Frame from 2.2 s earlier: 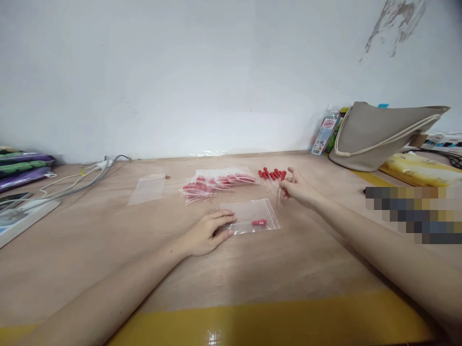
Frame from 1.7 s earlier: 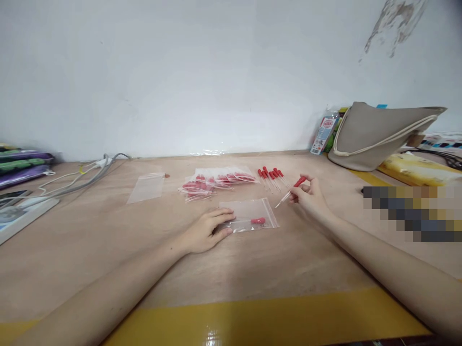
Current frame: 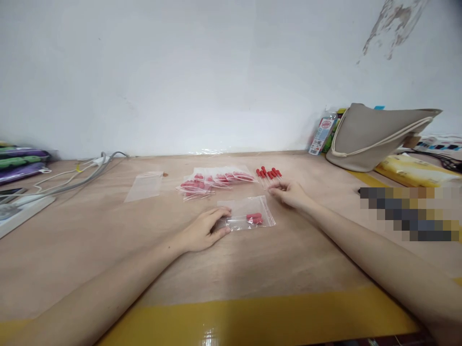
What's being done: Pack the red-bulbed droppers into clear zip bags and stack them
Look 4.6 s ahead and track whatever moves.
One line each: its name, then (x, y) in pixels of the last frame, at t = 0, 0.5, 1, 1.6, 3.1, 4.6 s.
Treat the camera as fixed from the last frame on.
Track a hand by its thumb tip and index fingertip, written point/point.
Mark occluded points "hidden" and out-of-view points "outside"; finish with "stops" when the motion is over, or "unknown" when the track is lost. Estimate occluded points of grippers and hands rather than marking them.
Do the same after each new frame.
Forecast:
red-bulbed dropper: hidden hidden (278, 189) (270, 199) (245, 214) hidden
red-bulbed dropper: hidden hidden hidden hidden (266, 173) (249, 208)

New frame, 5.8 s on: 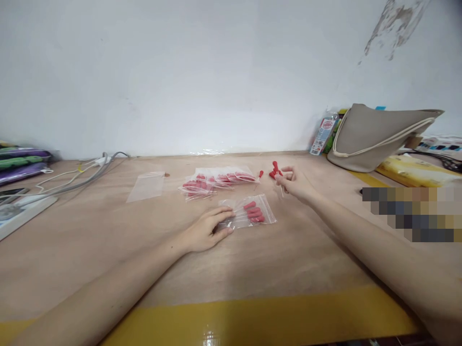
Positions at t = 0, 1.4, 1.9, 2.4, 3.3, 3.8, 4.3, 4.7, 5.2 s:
clear zip bag: (247, 211) (246, 212) (246, 211) (248, 211) (248, 175) (249, 174) hidden hidden hidden
clear zip bag: (146, 187) (146, 187) (146, 187) (146, 187) (147, 185) (142, 155) (268, 245) (253, 222) (253, 216)
red-bulbed dropper: (260, 177) (260, 177) (260, 177) (260, 177) (266, 177) (269, 177) (281, 186) (282, 196) (282, 201)
left hand: (232, 230)/(238, 215) (231, 230)/(238, 214) (231, 230)/(238, 215) (231, 230)/(240, 214) (162, 185)/(158, 180) (134, 171)/(136, 170) (237, 245)/(248, 229) (231, 228)/(238, 214) (231, 228)/(238, 216)

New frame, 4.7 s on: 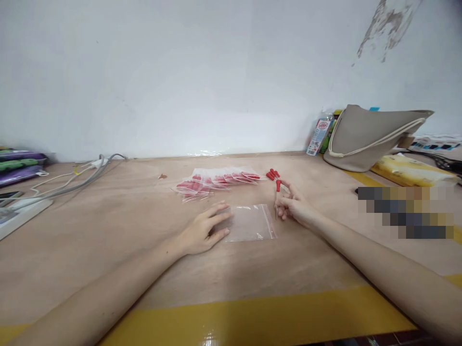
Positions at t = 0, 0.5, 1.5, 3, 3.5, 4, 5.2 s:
clear zip bag: (249, 223) (249, 216) (244, 217) (242, 218) (243, 217) (241, 218) (244, 225)
red-bulbed dropper: (278, 196) (278, 201) (249, 222) (244, 226) stops
red-bulbed dropper: hidden hidden hidden (276, 193) (281, 192) (275, 194) (250, 227)
left hand: (228, 229)/(234, 214) (228, 229)/(235, 217) (230, 231)/(236, 216) (229, 230)/(235, 217) (228, 231)/(234, 217) (228, 230)/(233, 215) (229, 239)/(235, 222)
right hand: (278, 203)/(278, 181) (278, 197)/(291, 189) (261, 221)/(261, 220) (265, 195)/(269, 198) (277, 193)/(282, 178) (272, 189)/(279, 181) (261, 223)/(260, 224)

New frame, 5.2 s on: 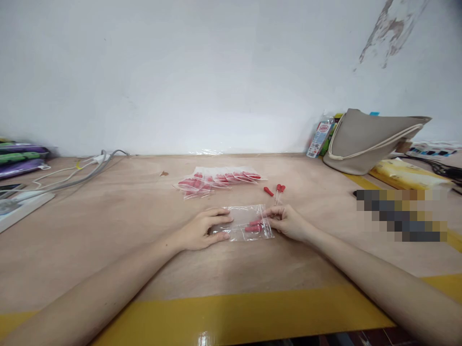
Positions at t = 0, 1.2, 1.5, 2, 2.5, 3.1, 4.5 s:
red-bulbed dropper: (278, 192) (275, 193) (283, 187) (290, 198) (271, 201) (251, 217) (244, 221)
red-bulbed dropper: (281, 192) (279, 192) (285, 186) (290, 197) stops
right hand: (260, 221)/(259, 222) (273, 186)/(276, 187) (289, 175)/(289, 175) (293, 183)/(295, 186) (279, 191)/(283, 192) (264, 214)/(265, 213) (293, 196)/(292, 196)

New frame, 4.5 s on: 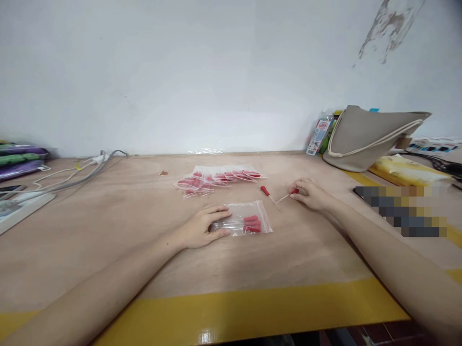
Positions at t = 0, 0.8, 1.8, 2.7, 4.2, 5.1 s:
red-bulbed dropper: (287, 195) (285, 203) (248, 213) (240, 213) hidden hidden
red-bulbed dropper: (269, 196) (269, 196) (269, 196) (269, 196) (245, 209) hidden
right hand: (293, 195)/(292, 194) (289, 203)/(288, 205) (257, 215)/(256, 211) (269, 198)/(272, 190) (257, 205)/(254, 202) (252, 207)/(246, 206)

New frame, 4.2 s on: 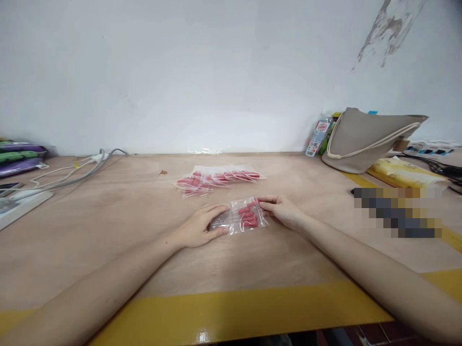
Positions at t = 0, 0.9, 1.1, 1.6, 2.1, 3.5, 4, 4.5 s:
clear zip bag: (239, 216) (238, 216) (239, 216) (239, 213) (243, 205) (244, 200) (238, 202) (239, 201)
left hand: (228, 230)/(232, 209) (228, 230)/(232, 208) (228, 230)/(233, 210) (230, 222)/(233, 209) (235, 230)/(238, 214) (249, 212)/(245, 215) (225, 213)/(225, 212) (224, 210)/(221, 211)
right hand: (256, 205)/(253, 203) (251, 207)/(245, 206) (258, 203)/(254, 190) (266, 225)/(253, 219) (261, 218)/(258, 216) (255, 214)/(255, 214) (257, 212)/(257, 214) (258, 211)/(260, 213)

